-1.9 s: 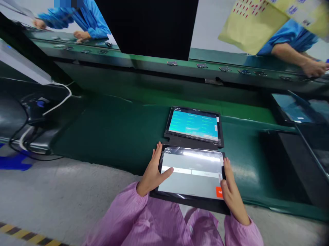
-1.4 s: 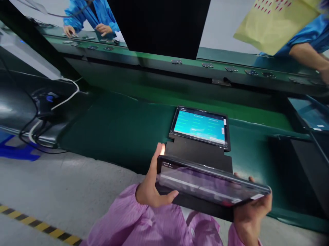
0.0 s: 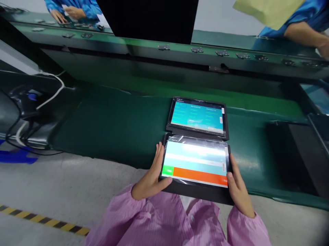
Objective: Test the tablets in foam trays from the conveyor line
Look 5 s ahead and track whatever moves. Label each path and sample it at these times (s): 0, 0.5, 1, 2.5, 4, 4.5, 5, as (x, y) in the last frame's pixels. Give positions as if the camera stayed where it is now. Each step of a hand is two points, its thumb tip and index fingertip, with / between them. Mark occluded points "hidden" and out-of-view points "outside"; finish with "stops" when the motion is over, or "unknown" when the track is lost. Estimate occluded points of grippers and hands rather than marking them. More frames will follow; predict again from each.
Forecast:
black touchscreen tablet: (195, 161) (195, 161) (194, 162) (194, 162) hidden (198, 75) (205, 73)
black foam tray with tablets: (196, 142) (196, 142) (196, 142) (196, 142) hidden (214, 81) (219, 81)
left hand: (171, 176)/(162, 147) (167, 152)/(166, 143) (163, 118)/(159, 106) (152, 144)/(166, 141) (175, 96)/(170, 87) (179, 102)/(179, 94) (180, 101)/(179, 94)
right hand: (226, 171)/(232, 156) (227, 172)/(231, 156) (205, 139)/(204, 124) (181, 197)/(181, 174) unknown

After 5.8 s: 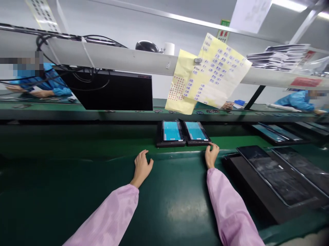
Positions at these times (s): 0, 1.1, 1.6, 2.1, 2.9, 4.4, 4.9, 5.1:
black touchscreen tablet: (172, 131) hidden (175, 132) (149, 132) (158, 131) (179, 132) (184, 139) (184, 139)
black foam tray with tablets: (184, 134) hidden (188, 135) (162, 135) (167, 134) (188, 136) (195, 137) (195, 137)
left hand: (149, 159)/(148, 151) (154, 158)/(151, 147) (167, 143)/(161, 139) (135, 144)/(128, 139) (142, 146)/(133, 138) (162, 141)/(159, 136) (145, 151)/(147, 147) (139, 164)/(142, 160)

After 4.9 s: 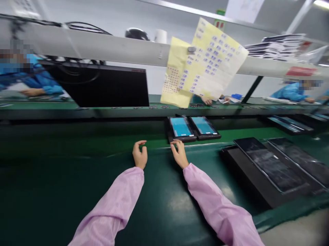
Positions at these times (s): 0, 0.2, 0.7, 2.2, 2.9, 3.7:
left hand: (143, 147)/(144, 143) (137, 160)/(139, 156) (152, 167)/(154, 163) (153, 169)/(154, 165) (142, 169)/(142, 169) (140, 170)/(138, 169)
right hand: (172, 145)/(170, 145) (154, 159)/(155, 161) (152, 169)/(151, 167) (151, 170)/(153, 171) stops

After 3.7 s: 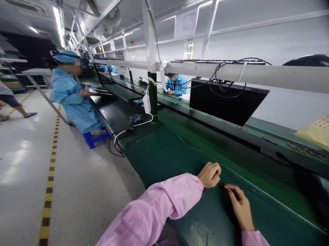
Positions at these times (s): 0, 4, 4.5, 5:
black foam tray with tablets: hidden hidden (174, 113) (223, 174)

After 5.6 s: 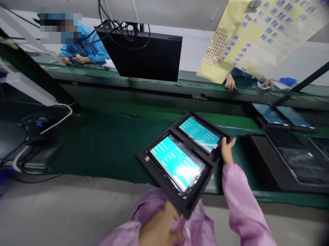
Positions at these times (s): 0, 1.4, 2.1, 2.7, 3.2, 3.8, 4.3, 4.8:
left hand: (184, 229)/(185, 222) (157, 156)/(152, 147) (164, 125)/(168, 121) (161, 124)/(164, 116) stops
right hand: (224, 137)/(234, 136) (208, 166)/(203, 155) (194, 151)/(190, 144) (179, 134)/(177, 129) (178, 134)/(178, 129) (203, 142)/(200, 140) (175, 129)/(174, 123) (185, 138)/(184, 133)

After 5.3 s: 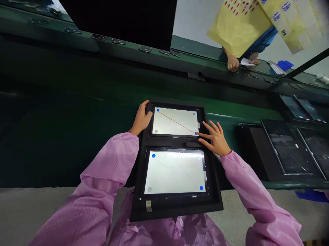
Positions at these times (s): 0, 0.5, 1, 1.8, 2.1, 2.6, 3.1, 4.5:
right hand: (199, 139)/(196, 134) (191, 122)/(193, 113) (167, 136)/(167, 124) (165, 156)/(160, 145) (156, 173)/(151, 156) (195, 192)/(189, 179) (206, 192)/(201, 176) (184, 182)/(180, 166)

